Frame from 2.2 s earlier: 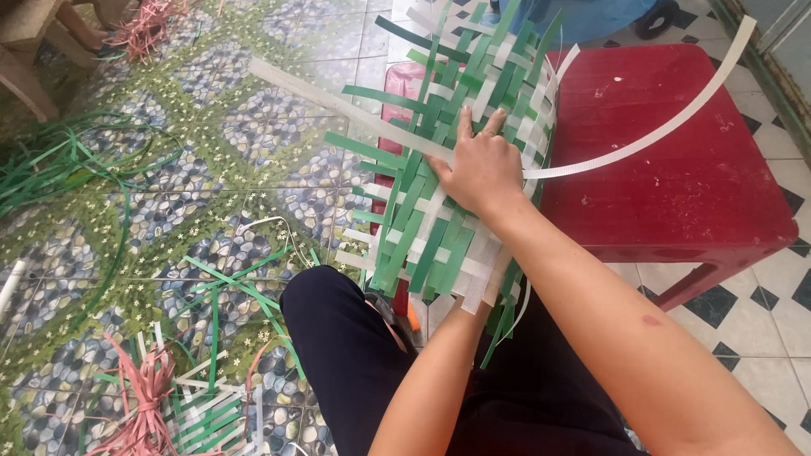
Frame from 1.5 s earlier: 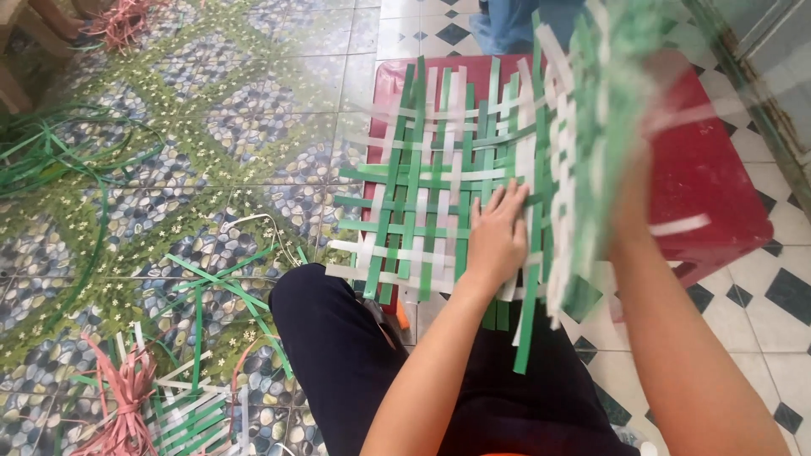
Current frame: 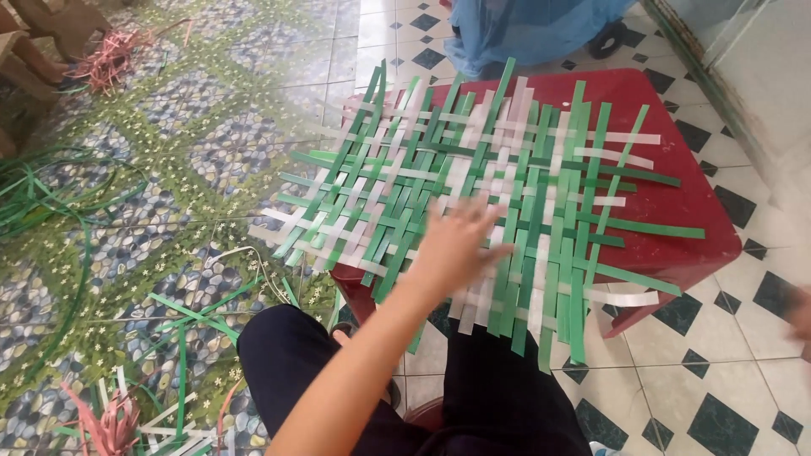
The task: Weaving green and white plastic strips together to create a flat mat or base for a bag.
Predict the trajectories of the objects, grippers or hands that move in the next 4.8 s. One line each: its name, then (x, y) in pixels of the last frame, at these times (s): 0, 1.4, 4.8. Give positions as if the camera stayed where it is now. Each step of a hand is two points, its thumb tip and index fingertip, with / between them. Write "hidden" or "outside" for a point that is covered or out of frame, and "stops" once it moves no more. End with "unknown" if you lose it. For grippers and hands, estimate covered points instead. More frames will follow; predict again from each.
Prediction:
left hand: (499, 250)/(494, 207) (615, 253)/(572, 203) (582, 347)/(556, 345)

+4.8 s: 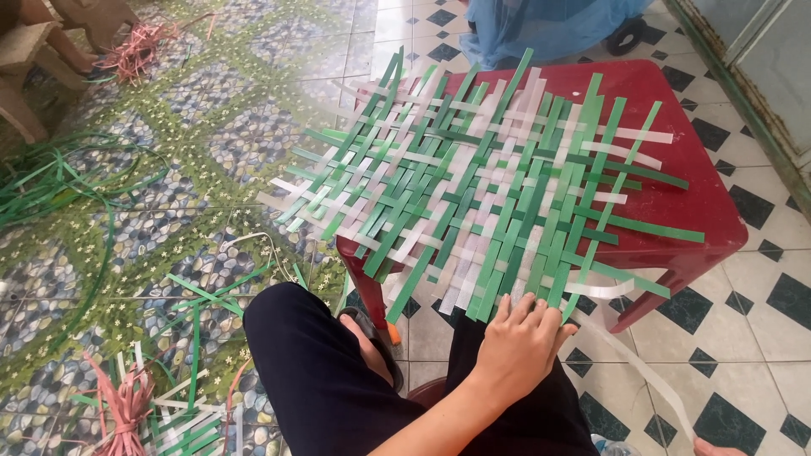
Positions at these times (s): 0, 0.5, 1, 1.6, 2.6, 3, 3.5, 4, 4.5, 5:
green and white woven mat: (471, 187) (473, 188) (473, 190) (471, 190) (468, 188) (466, 190) (468, 191) (465, 188) (454, 172) (453, 172)
long white plastic strip: hidden (647, 370) (654, 360) (664, 347) (603, 313) (602, 323) (598, 319) (590, 311) (563, 281) (565, 279)
left hand: (575, 327)/(550, 326) (577, 334)/(549, 325) (544, 352)/(536, 311) (524, 308)/(525, 313) (528, 322)/(558, 305) (539, 309)/(526, 315) (545, 316)/(528, 314) (539, 342)/(522, 282) (482, 285)/(498, 265) (494, 288)/(501, 279)

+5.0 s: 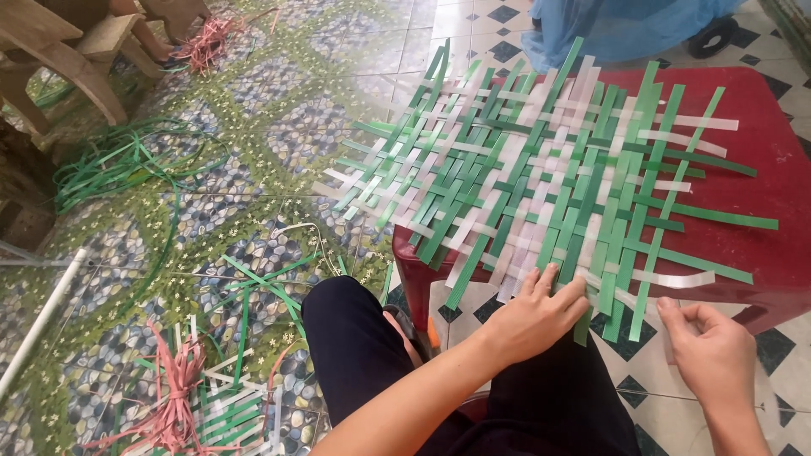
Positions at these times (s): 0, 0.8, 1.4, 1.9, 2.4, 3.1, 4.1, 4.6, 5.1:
green and white woven mat: (530, 181) (549, 158) (527, 129) (540, 141) (540, 148) stops
long white plastic strip: (646, 305) (648, 288) (614, 271) (622, 285) (627, 290) (620, 299) (608, 295) stops
left hand: (566, 307)/(575, 299) (557, 285)/(581, 273) (571, 252)/(558, 250) (565, 278)/(567, 221) (549, 269)/(554, 247) (554, 276)/(546, 235) (525, 256)/(522, 256) (538, 252)/(531, 252) (525, 272)/(530, 209)
right hand: (664, 300)/(662, 329) (680, 283)/(683, 304) (634, 277)/(645, 299) (651, 280)/(649, 297) (657, 299)/(662, 312) (641, 314)/(642, 323) (641, 303)/(638, 317) (645, 314)/(643, 325) (649, 318)/(644, 326)

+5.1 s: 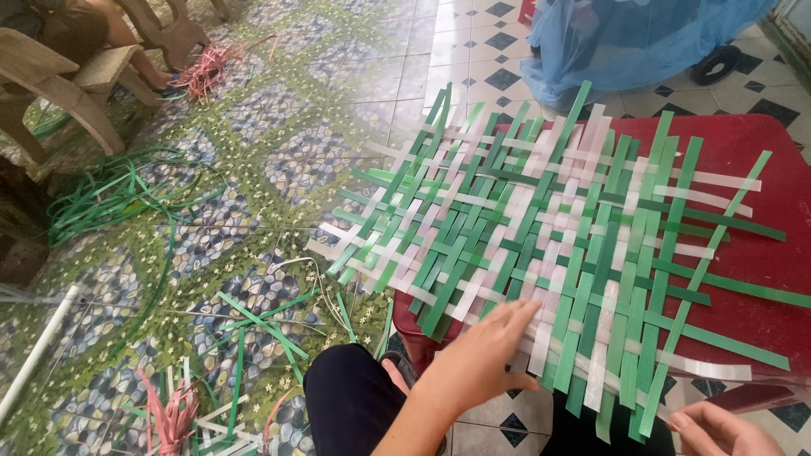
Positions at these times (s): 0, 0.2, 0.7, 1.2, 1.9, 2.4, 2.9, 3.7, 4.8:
green and white woven mat: (542, 242) (544, 240) (544, 241) (539, 243) (535, 248) (534, 249) (537, 254) (537, 263) (528, 263)
long white plastic strip: (618, 385) (618, 384) (610, 382) (607, 380) (605, 376) (605, 375) (607, 374) (610, 380) (599, 374)
left hand: (532, 386)/(535, 306) (509, 383)/(521, 298) (519, 351)/(520, 327) (499, 370)/(522, 303) (525, 352)/(511, 320) (525, 338)/(510, 324) (536, 359)/(524, 318) (527, 401)/(507, 284) (472, 393)/(485, 343)
right hand: (672, 418)/(666, 424) (671, 414)/(667, 426) (657, 407)/(653, 417) (659, 410)/(666, 429) (675, 420)/(677, 430) (682, 413)/(678, 425) (680, 407)/(679, 425) (674, 412)/(677, 432) (684, 416)/(691, 439)

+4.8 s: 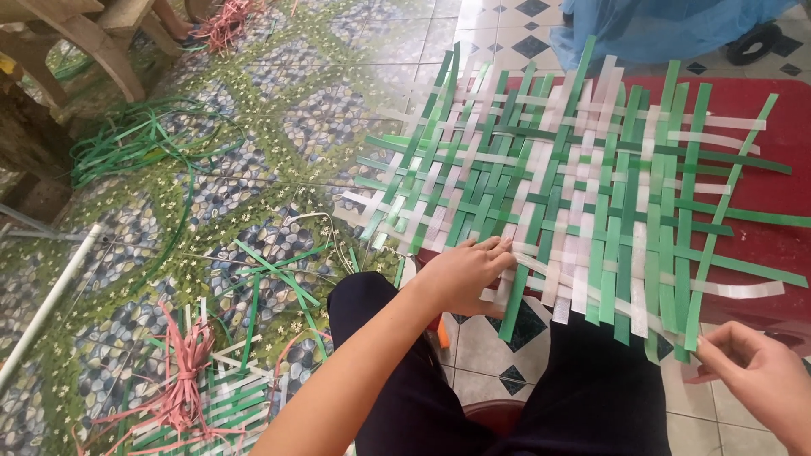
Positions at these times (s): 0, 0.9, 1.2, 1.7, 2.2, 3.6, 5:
green and white woven mat: (558, 193) (560, 197) (557, 197) (557, 196) (556, 199) (567, 236) (549, 227)
long white plastic strip: (613, 304) (620, 306) (617, 305) (617, 306) (621, 302) (642, 351) (640, 341)
left hand: (492, 311)/(508, 267) (514, 284)/(509, 268) (516, 296)/(511, 268) (514, 302)/(509, 264) (527, 305)/(515, 269) (509, 359)/(498, 363) (537, 327)/(540, 314)
right hand: (692, 340)/(695, 361) (707, 342)/(716, 361) (707, 342)/(713, 359) (704, 342)/(711, 363) (729, 338)/(756, 362) (734, 394)/(768, 426) (749, 378)/(780, 403)

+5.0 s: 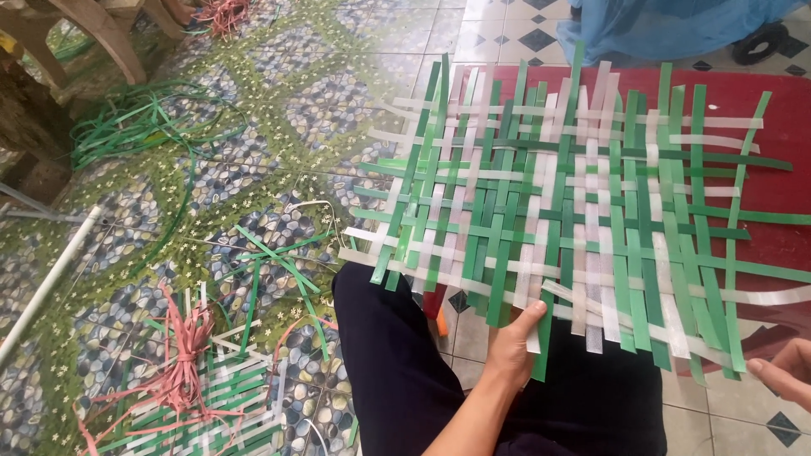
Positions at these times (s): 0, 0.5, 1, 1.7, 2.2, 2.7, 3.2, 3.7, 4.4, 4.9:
green and white woven mat: (558, 209) (545, 209) (544, 205) (544, 204) (544, 197) (546, 201) (546, 201) (547, 200) (547, 206) (540, 205)
long white plastic strip: (640, 327) (641, 326) (637, 321) (630, 313) (631, 303) (632, 307) (629, 306) (632, 307) (644, 311) (633, 317)
left hand: (543, 306)/(545, 296) (541, 307)/(536, 284) (541, 303)/(534, 285) (524, 314)/(541, 309) (498, 311)/(526, 288) (525, 295)/(522, 295) (526, 296)/(519, 301) stops
right hand: (745, 362)/(773, 387) (743, 349)/(767, 366) unknown

